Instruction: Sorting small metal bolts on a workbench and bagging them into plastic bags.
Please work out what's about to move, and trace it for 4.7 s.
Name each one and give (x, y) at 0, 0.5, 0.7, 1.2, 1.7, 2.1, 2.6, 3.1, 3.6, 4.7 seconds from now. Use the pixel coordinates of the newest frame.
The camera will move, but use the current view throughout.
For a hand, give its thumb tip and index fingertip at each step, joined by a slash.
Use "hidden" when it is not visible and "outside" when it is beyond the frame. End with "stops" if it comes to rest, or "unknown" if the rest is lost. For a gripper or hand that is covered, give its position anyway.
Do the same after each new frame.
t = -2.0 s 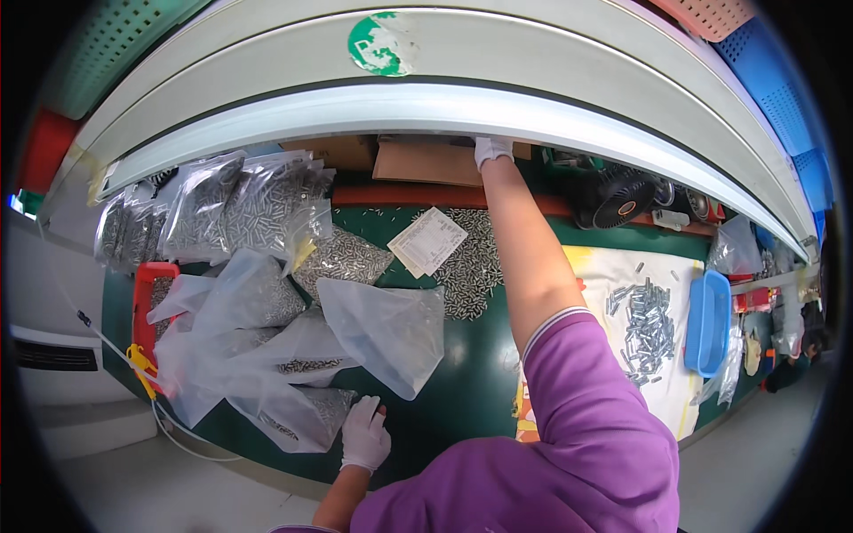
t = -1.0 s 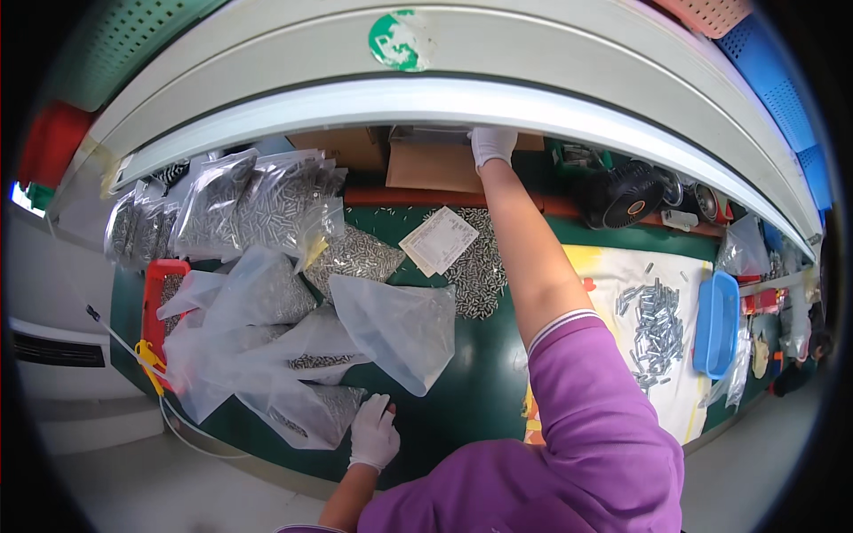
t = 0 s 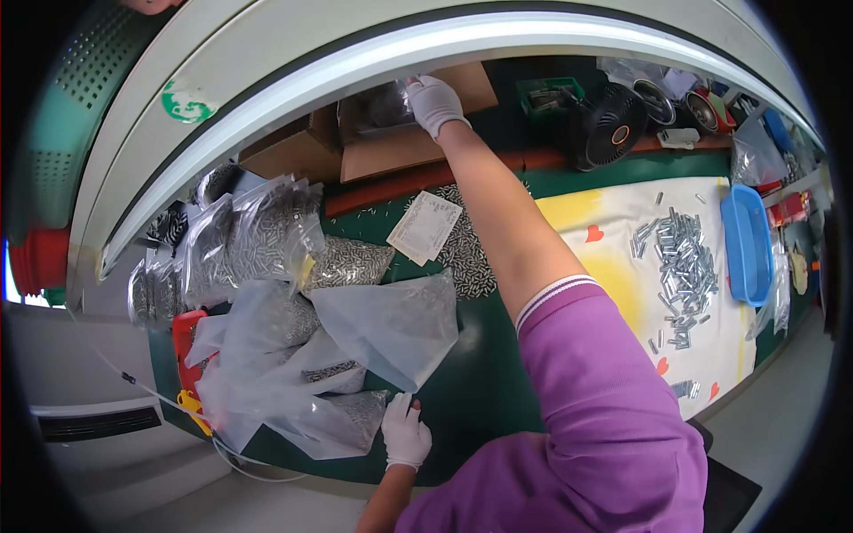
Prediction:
black office chair with patterned cushion: (722, 490) (722, 490) (722, 490) (722, 490) (722, 490) (722, 490) (722, 490) (668, 501) (698, 430) (698, 430)
crumpled plastic bag of metal parts: (386, 107) (381, 112) (378, 114) (377, 114) (376, 115) (385, 104) (410, 84) (410, 84) (410, 84) hidden
left hand: (420, 421)/(416, 404) (418, 424)/(415, 408) (418, 425)/(415, 406) (417, 424)/(415, 407) (417, 423)/(416, 407) (418, 421)/(416, 404) (410, 412)/(410, 395) (399, 401)/(398, 380) (393, 399)/(395, 380) (375, 414)/(355, 405)
right hand: (405, 76)/(410, 87) (383, 99)/(401, 91) (387, 94)/(400, 100) (390, 90)/(399, 100) (390, 89)/(399, 99) (401, 86)/(406, 102) (582, 307)/(572, 322) (691, 421)/(686, 414) (705, 386)/(709, 374) (754, 337)/(758, 333)

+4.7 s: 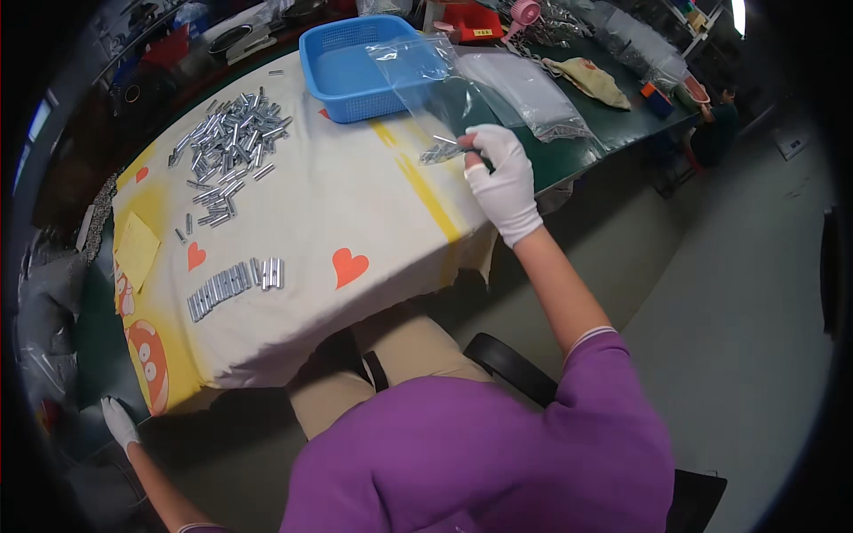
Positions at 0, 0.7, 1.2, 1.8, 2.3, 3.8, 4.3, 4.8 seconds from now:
clear zip bag with a few bolts: (429, 101) (431, 105) (435, 102) (449, 109) (445, 109) (344, 158) (334, 161) (325, 168)
left hand: (110, 394)/(104, 391) (117, 388)/(111, 387) (116, 386)/(112, 387) (121, 379)/(113, 372) (111, 348)/(108, 348) (288, 152)/(266, 126) (266, 219)/(252, 180) (281, 311)/(269, 286)
right hand: (471, 156)/(468, 142) (459, 159)/(461, 147) (479, 150)/(465, 148) (486, 169)/(475, 166) (484, 116)/(502, 100) (403, 215)/(400, 192) (413, 216)/(406, 200) (417, 214)/(406, 205)

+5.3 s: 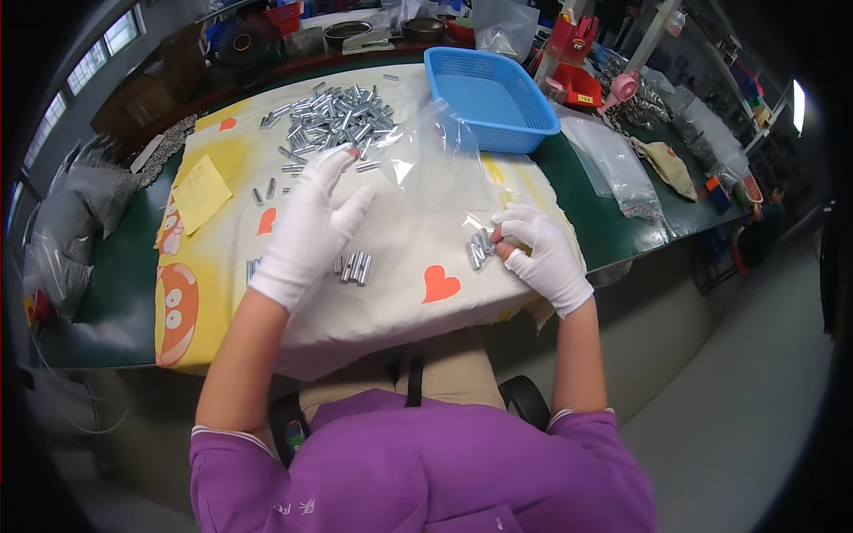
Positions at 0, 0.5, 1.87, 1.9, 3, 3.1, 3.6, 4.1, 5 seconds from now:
clear zip bag with a few bolts: (440, 180) (431, 177) (430, 205) (429, 205) (435, 190) stops
bunch of silver bolts: (353, 266) (353, 266) (353, 266) (353, 266) (344, 264) (347, 265) (346, 265) (315, 266) (289, 270)
left hand: (366, 194)/(353, 154) (360, 165)/(347, 139) (285, 289)/(284, 270) (285, 289)/(284, 270) (290, 286)/(285, 267) (288, 285)/(280, 266) (264, 283)/(258, 261) (231, 286)/(215, 252) (229, 287)/(207, 250)
right hand: (505, 250)/(501, 240) (512, 238)/(502, 220) (516, 249)/(497, 238) (513, 251)/(493, 241) (392, 268)/(369, 266) (390, 268)/(367, 267) (357, 252)/(342, 252) (328, 257)/(315, 259) (299, 256)/(276, 259)

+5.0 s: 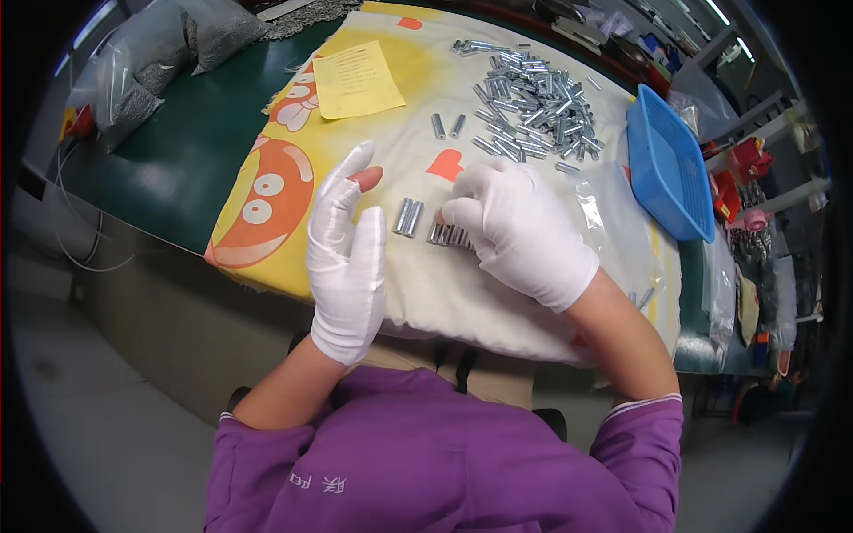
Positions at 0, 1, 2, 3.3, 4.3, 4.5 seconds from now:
bunch of silver bolts: (460, 237) (508, 266) (475, 260) (464, 250) hidden hidden
row of silver bolts: (421, 223) (471, 226) hidden hidden (456, 229) (456, 229)
left hand: (375, 218)/(372, 159) (486, 261)/(479, 241) (480, 245)/(466, 233) (479, 256)/(463, 239) (556, 335)/(589, 293) (569, 347)/(609, 294)
right hand: (472, 225)/(442, 212) (558, 286)/(510, 247) (511, 283)/(485, 236) (500, 280)/(488, 268) (493, 314)/(504, 282) (501, 318)/(514, 277)

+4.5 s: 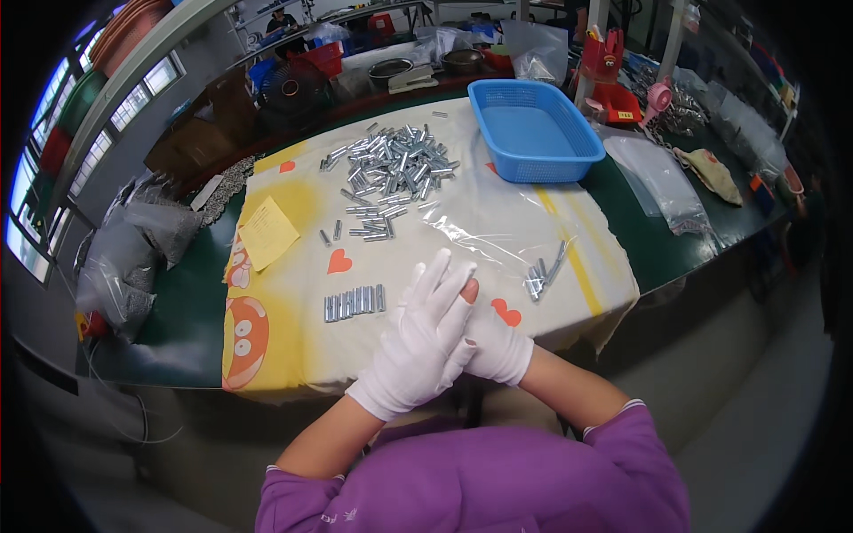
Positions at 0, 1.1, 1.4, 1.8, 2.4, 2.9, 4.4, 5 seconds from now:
bunch of silver bolts: hidden (478, 280) (440, 306) (463, 328) (502, 364) (531, 390) hidden hidden
left hand: (475, 339)/(479, 279) (439, 292)/(432, 289) (418, 315)/(414, 310) (457, 336)/(447, 273) (479, 340)/(483, 275) (494, 398)/(508, 377) (519, 416)/(529, 394) (440, 314)/(448, 304)
right hand: (421, 345)/(414, 310) (451, 286)/(452, 281) (427, 318)/(425, 299) (417, 343)/(401, 310) (424, 346)/(413, 326) (509, 405)/(509, 387) (521, 396)/(520, 383) (444, 339)/(428, 307)

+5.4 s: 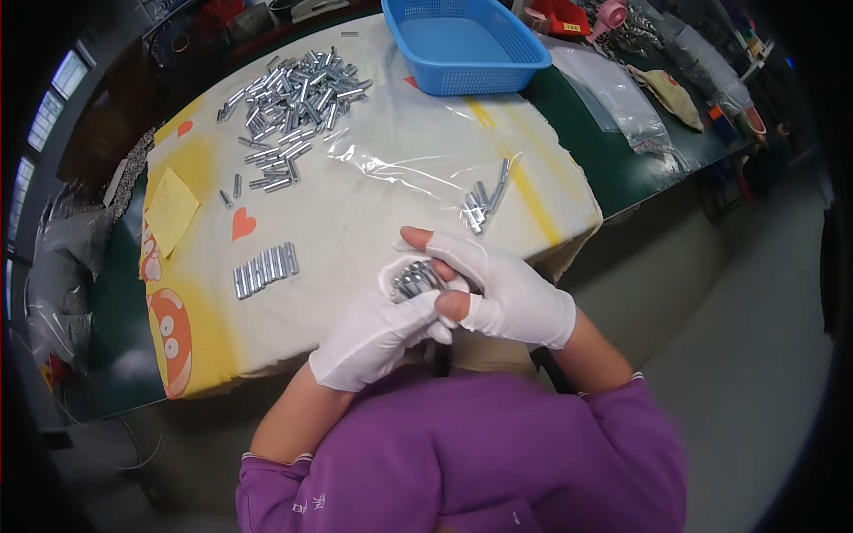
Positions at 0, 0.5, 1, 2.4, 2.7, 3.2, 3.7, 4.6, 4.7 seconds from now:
clear zip bag with a few bolts: (416, 167) (416, 167) (416, 167) (399, 161) (404, 170) (417, 179) (406, 186) (453, 77) (425, 116)
bunch of silver bolts: (417, 280) (481, 354) (477, 350) (374, 286) (248, 168) (297, 98) (351, 132) (464, 132) (429, 152)
left hand: (440, 292)/(444, 275) (495, 372)/(506, 356) (499, 374)/(499, 357) (406, 305)/(407, 288) (275, 155)/(279, 148) (339, 92)/(332, 87) (368, 156)/(365, 140) (221, 260)/(213, 239) (240, 303)/(228, 278)
right hand: (430, 311)/(411, 233) (480, 371)/(470, 312) (476, 365)/(467, 321) (377, 101)/(348, 98) (372, 111)/(368, 115) (396, 126)/(387, 124) (385, 142)/(365, 140) (507, 8)/outside (405, 78)/(356, 74)

